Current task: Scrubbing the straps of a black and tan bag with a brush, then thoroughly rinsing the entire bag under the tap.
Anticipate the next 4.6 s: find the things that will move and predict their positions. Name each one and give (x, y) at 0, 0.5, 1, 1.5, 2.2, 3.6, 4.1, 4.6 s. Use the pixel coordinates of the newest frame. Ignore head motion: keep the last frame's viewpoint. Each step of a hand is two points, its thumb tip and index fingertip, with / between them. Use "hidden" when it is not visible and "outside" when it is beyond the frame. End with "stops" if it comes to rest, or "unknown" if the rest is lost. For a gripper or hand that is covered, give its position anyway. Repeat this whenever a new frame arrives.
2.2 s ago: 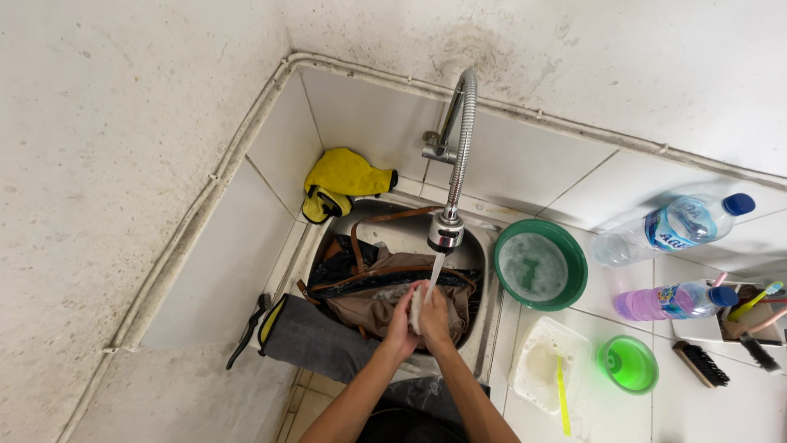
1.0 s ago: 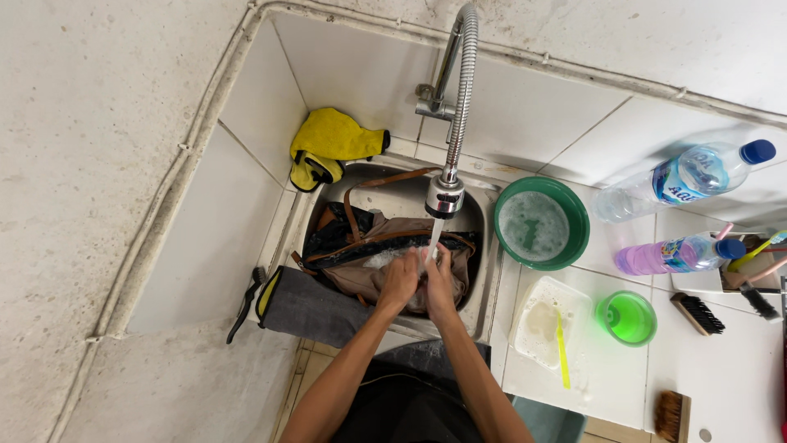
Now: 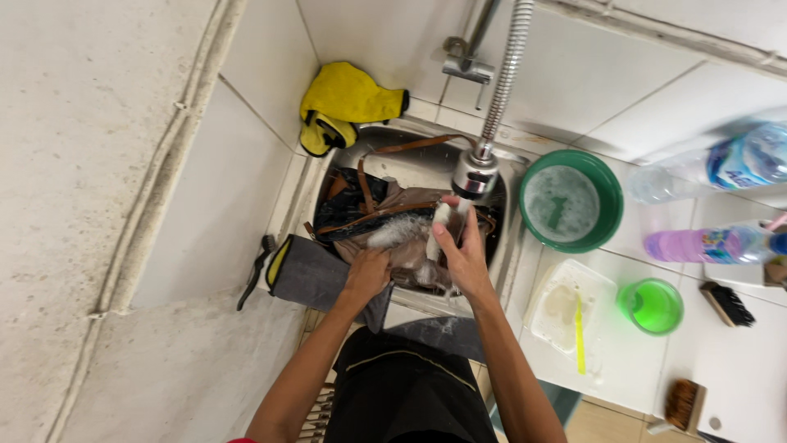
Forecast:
small white scrub brush: (439, 231) hidden hidden hidden hidden hidden hidden (424, 255)
left hand: (399, 274)/(396, 261) (391, 291)/(395, 290) (382, 308)/(374, 309) (399, 292)/(392, 299) (404, 308)/(382, 312) (402, 304)/(379, 310) (368, 248)/(380, 226) (437, 286)/(427, 273)
right hand: (438, 227)/(447, 205) (441, 246)/(457, 230) (451, 253)/(457, 244) (432, 249)/(429, 232) (392, 244)/(393, 231) (453, 236)/(455, 218) (414, 273)/(423, 256) (422, 252)/(431, 233)

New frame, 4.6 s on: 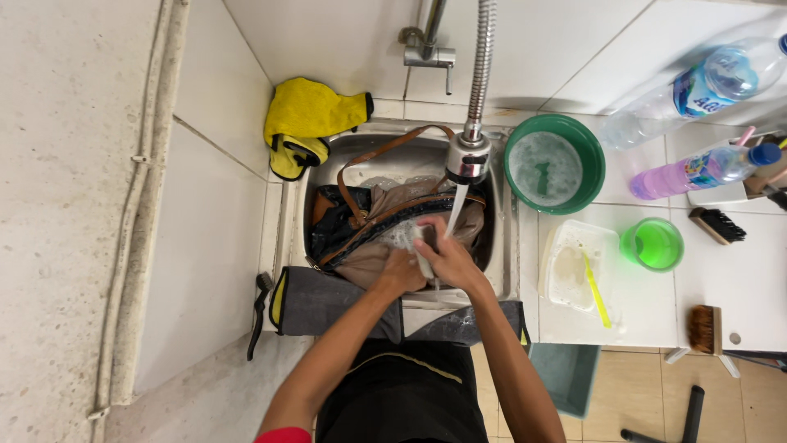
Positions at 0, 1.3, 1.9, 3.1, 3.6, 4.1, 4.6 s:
black and tan bag: (393, 236) (382, 225) (387, 229) (390, 224) (391, 232) stops
small white scrub brush: (423, 250) hidden (461, 255) stops
left hand: (443, 277)/(429, 267) (388, 222)/(385, 229) (438, 264)/(423, 258) (410, 209)/(401, 226) (435, 237)/(420, 248) (408, 264)/(396, 236) (413, 251)/(395, 269)
right hand: (421, 248)/(425, 226) (403, 228)/(418, 211) (398, 254)/(415, 223) (396, 254)/(400, 245) (402, 267)/(409, 256) (423, 275)/(409, 228) (409, 259)/(417, 259)

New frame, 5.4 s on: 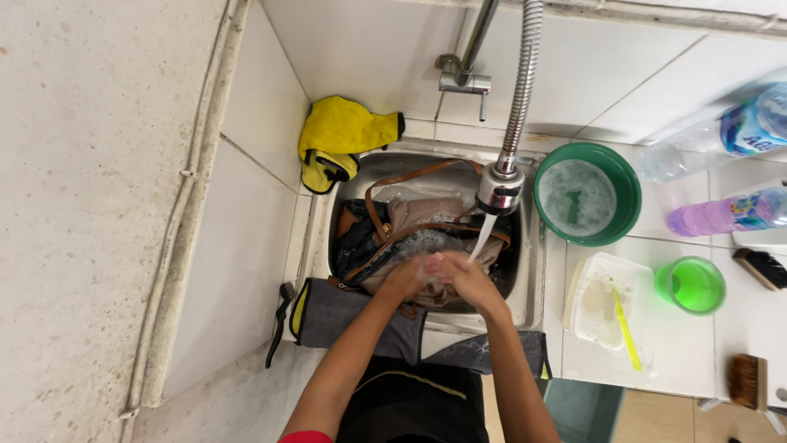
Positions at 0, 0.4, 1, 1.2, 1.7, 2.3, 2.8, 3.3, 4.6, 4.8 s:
black and tan bag: (416, 246) (413, 248) (419, 257) (416, 255) (417, 270) (418, 265) (421, 263) (413, 232) (431, 286) (433, 282)
left hand: (443, 271)/(432, 275) (453, 279)/(437, 282) (407, 272)/(401, 280) (378, 279)/(397, 249) (387, 264)/(385, 247) (437, 332)/(443, 327) (380, 252)/(350, 232) (416, 266)/(409, 250) (447, 278)/(427, 264) (452, 278)/(438, 252)
right hand: (437, 257)/(432, 264) (423, 257)/(454, 276) (447, 260)/(447, 265) (495, 282)/(489, 275) (450, 245)/(436, 245) (404, 295)/(424, 274) (465, 288)/(450, 280) (451, 278)/(485, 266) (439, 249)/(436, 254) (449, 237)/(449, 257)

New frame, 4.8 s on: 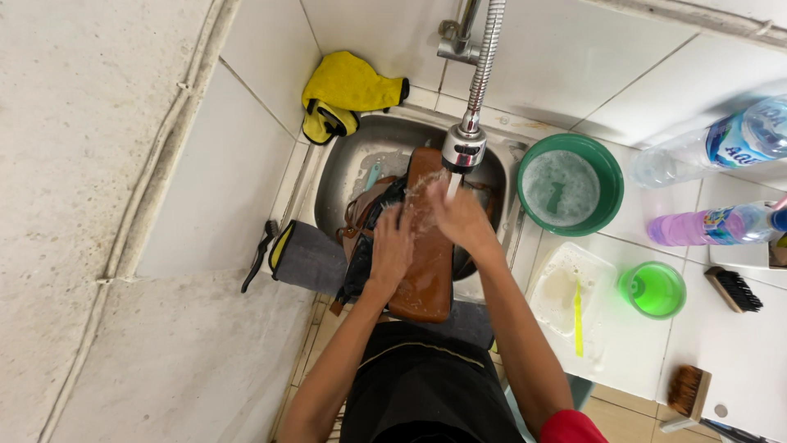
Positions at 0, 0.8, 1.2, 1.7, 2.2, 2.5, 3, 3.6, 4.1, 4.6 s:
black and tan bag: (406, 244) (415, 214) (400, 222) (384, 241) (403, 237) (408, 238) (410, 244) (375, 226) (362, 236) (380, 250)
left hand: (427, 245)/(418, 218) (418, 209)/(402, 227) (380, 226)/(375, 253) (435, 222)/(415, 192) (407, 225)/(410, 210) (410, 278)/(401, 246) (360, 245)/(346, 246) (338, 284)/(345, 267) (438, 253)/(437, 243) (365, 305)/(354, 283)
right hand: (424, 201)/(423, 222) (427, 212)/(416, 226) (428, 206)/(459, 200) (398, 272)/(408, 240) (439, 195)/(443, 178) (451, 214)/(467, 189) (454, 260)/(477, 240) (448, 315)/(464, 289) (416, 199)/(399, 217) (436, 220)/(425, 222)

